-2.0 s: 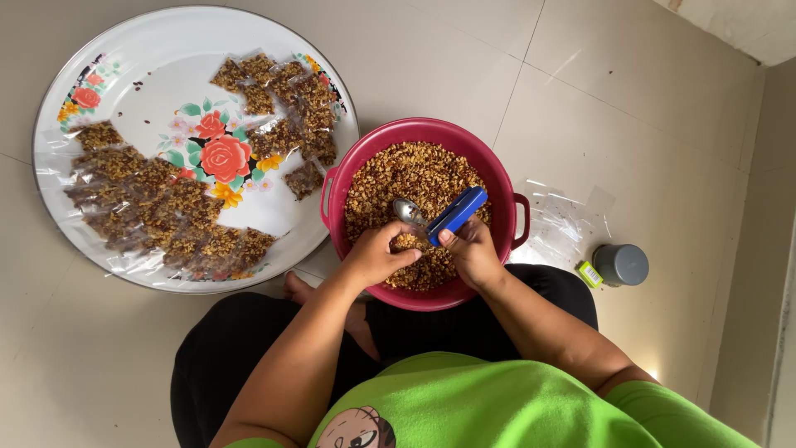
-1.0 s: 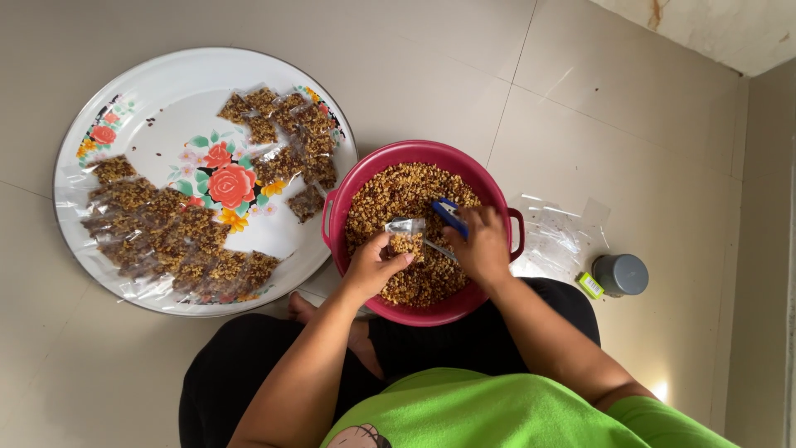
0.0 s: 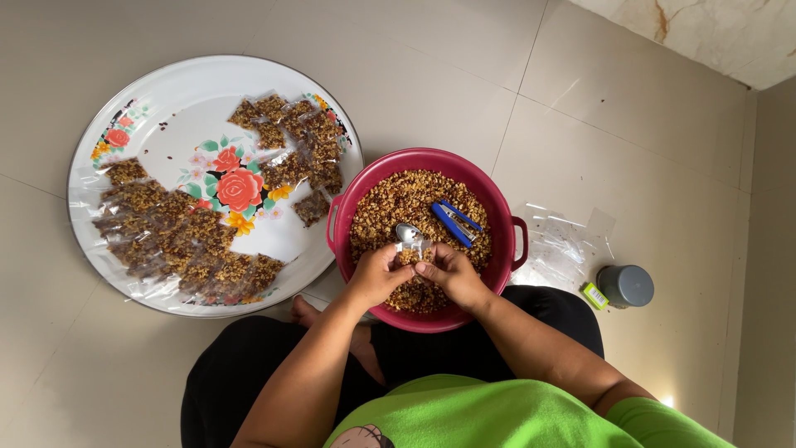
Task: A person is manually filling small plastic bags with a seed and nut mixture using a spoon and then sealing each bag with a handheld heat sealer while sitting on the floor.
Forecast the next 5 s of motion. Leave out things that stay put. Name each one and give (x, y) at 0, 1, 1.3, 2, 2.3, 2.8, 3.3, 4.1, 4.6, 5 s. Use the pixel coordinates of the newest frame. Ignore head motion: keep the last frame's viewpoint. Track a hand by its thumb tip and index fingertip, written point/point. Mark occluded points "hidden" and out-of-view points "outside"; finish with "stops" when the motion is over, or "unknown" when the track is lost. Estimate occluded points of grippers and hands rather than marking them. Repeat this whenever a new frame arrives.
small clear bag of seed mix: (413, 253) (418, 256) (421, 252) (416, 243) (415, 250) (417, 254) (416, 252) (415, 251) (415, 246) (427, 236)
left hand: (416, 268)/(411, 265) (416, 268)/(407, 274) (421, 272)/(413, 276) (414, 266)/(408, 272) (416, 259)/(406, 266) (413, 262)/(410, 264) (415, 263)/(410, 270) (419, 265)/(408, 271) (417, 260)/(405, 266) (416, 263)/(407, 249)
right hand: (415, 264)/(422, 265) (424, 251)/(420, 273) (427, 246)/(427, 269) (421, 257)/(423, 278) (418, 263)/(423, 281) (417, 262)/(422, 268) (422, 257)/(424, 264) (417, 267)/(423, 266) (414, 263)/(422, 270) (422, 251)/(435, 253)

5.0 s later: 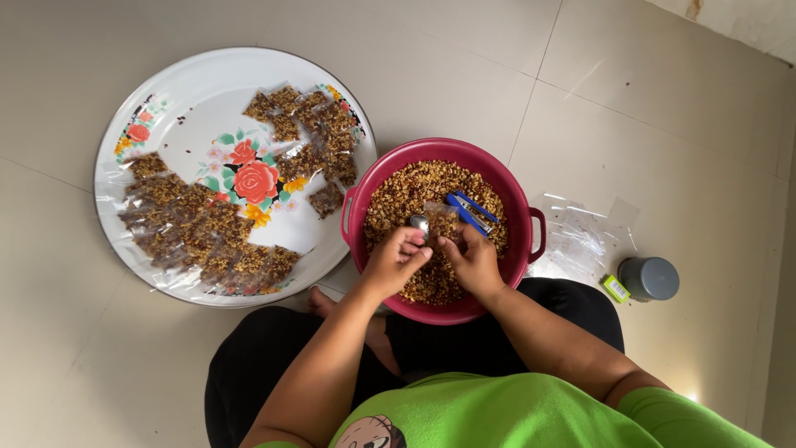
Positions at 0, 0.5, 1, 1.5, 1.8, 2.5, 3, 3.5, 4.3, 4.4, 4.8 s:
small clear bag of seed mix: (442, 224) (419, 232) (429, 248) (432, 237) (434, 235) (431, 235) (422, 236) (426, 247) stops
left hand: (430, 251)/(421, 237) (426, 242)/(422, 238) (426, 262)/(415, 253) (246, 330)/(238, 328) (245, 330)/(234, 341) (409, 230)/(391, 207) (427, 238)/(416, 241) (426, 252)/(421, 240) (432, 256)/(426, 246) (429, 257)/(425, 258) (423, 250)/(422, 261)
right hand: (437, 239)/(449, 241) (425, 253)/(433, 230) (427, 261)/(429, 265) (433, 256)/(429, 254) (435, 252)/(432, 252) (428, 253)/(432, 255) (424, 255)/(429, 264) (430, 259)/(438, 262) (429, 257)/(436, 259) stops

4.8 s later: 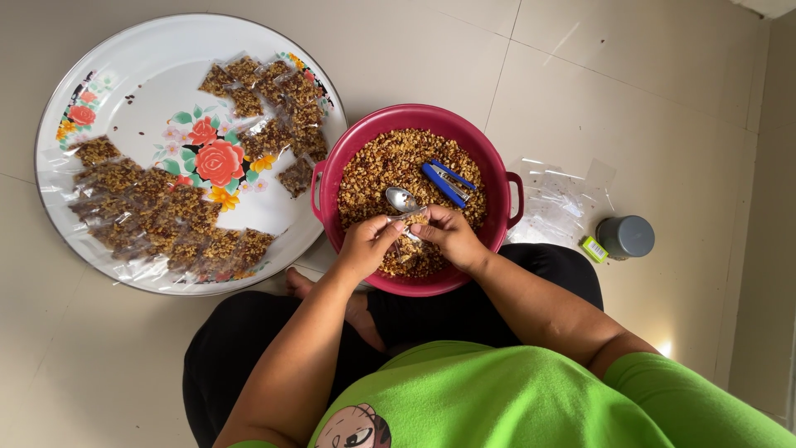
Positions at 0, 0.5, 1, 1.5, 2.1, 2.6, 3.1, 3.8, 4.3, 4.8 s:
small clear bag of seed mix: (409, 221) (401, 210) (403, 212) (406, 214) (215, 147) (218, 125) (252, 107) stops
small clear bag of seed mix: hidden hidden hidden hidden hidden hidden hidden hidden (287, 215) (426, 220)
left hand: (401, 224)/(401, 236) (407, 229)/(400, 237) (405, 228)/(390, 242) (405, 236)/(393, 242) (229, 170)/(225, 169) (231, 151)/(216, 141) (117, 184)/(121, 171) (181, 223)/(174, 205) (266, 221)/(279, 188) (408, 210)/(416, 197)
right hand: (411, 227)/(415, 229) (412, 226)/(418, 230) (409, 233)/(417, 233) (416, 221)/(420, 228) (399, 241)/(398, 239) (394, 276)/(387, 277) (402, 263)/(393, 261) (400, 263)/(396, 263) (400, 261)/(398, 224) (423, 231)/(426, 219)

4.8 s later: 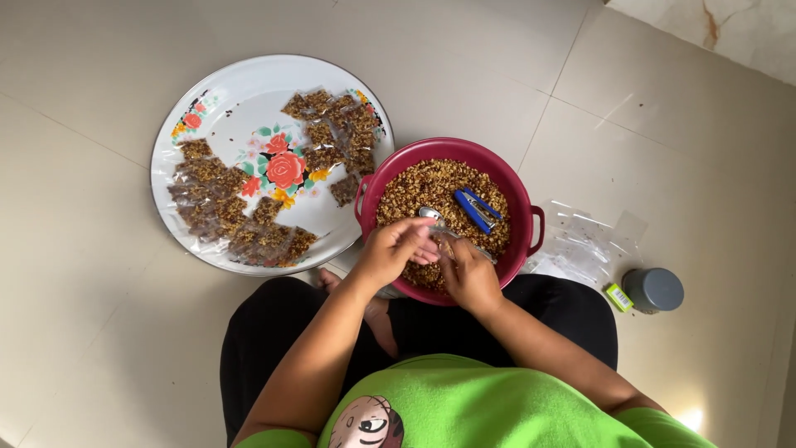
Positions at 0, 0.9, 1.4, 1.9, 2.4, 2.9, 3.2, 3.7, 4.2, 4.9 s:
small clear bag of seed mix: (442, 243) (435, 258) (432, 257) (432, 263) (433, 263) (429, 261) (428, 262) (430, 264) (433, 266) (434, 258)
left hand: (425, 229)/(434, 220) (423, 244)/(426, 242) (420, 239)/(424, 234) (417, 246)/(424, 240) (422, 248)/(423, 241) (420, 248)/(422, 244) (421, 250)/(424, 250) (420, 252)/(422, 249) (424, 254)/(428, 251) (419, 248)/(422, 246)

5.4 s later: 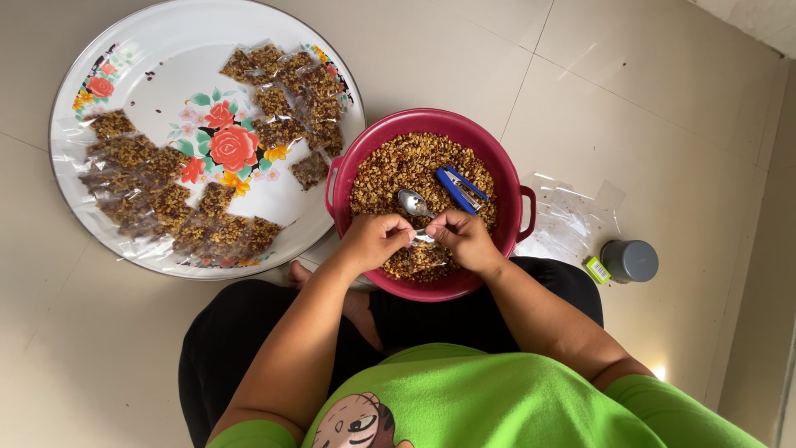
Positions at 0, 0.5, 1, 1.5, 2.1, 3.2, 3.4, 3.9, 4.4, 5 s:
blue stapler-like hand sealer: (460, 189) (460, 189) (460, 189) (460, 187) (466, 178) (440, 202) (438, 203) (441, 210) stops
small clear bag of seed mix: (425, 250) (425, 249) (429, 241) (420, 228) (427, 239) (420, 251) (419, 255) stops
left hand: (408, 240)/(410, 243) (420, 236)/(417, 229) (414, 231)/(414, 227) (402, 216)/(404, 214) (413, 230)/(414, 224) (413, 231)/(411, 225) (431, 240)/(422, 219) (431, 241)/(425, 226) stops
right hand: (428, 231)/(430, 235) (428, 231)/(430, 236) (434, 221)/(443, 228) (456, 202)/(473, 188) (475, 185)/(467, 188) (426, 217)/(433, 207) (422, 221)/(429, 209) (425, 223)/(431, 216) stops

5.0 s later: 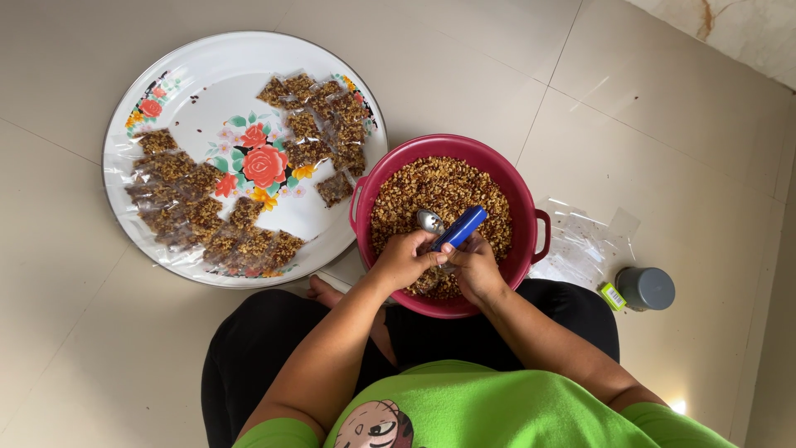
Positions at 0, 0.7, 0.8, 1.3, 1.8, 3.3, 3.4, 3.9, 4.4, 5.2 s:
blue stapler-like hand sealer: (459, 230) (460, 226) (461, 224) (478, 211) (463, 223) (461, 228) (461, 228) (461, 228) (463, 227) (473, 218)
small clear bag of seed mix: (435, 277) (439, 275) (439, 274) (437, 262) (433, 264) (437, 272) (437, 272) (437, 272) (440, 272) (435, 258)
right hand: (442, 243)/(449, 236) (444, 242)/(451, 234) (445, 240)/(451, 231) (474, 219)/(471, 217) (450, 234)/(454, 223) (441, 249)/(451, 234) (441, 249)/(451, 234) (441, 248)/(451, 233) (441, 246)/(452, 231) (462, 233)/(464, 220)

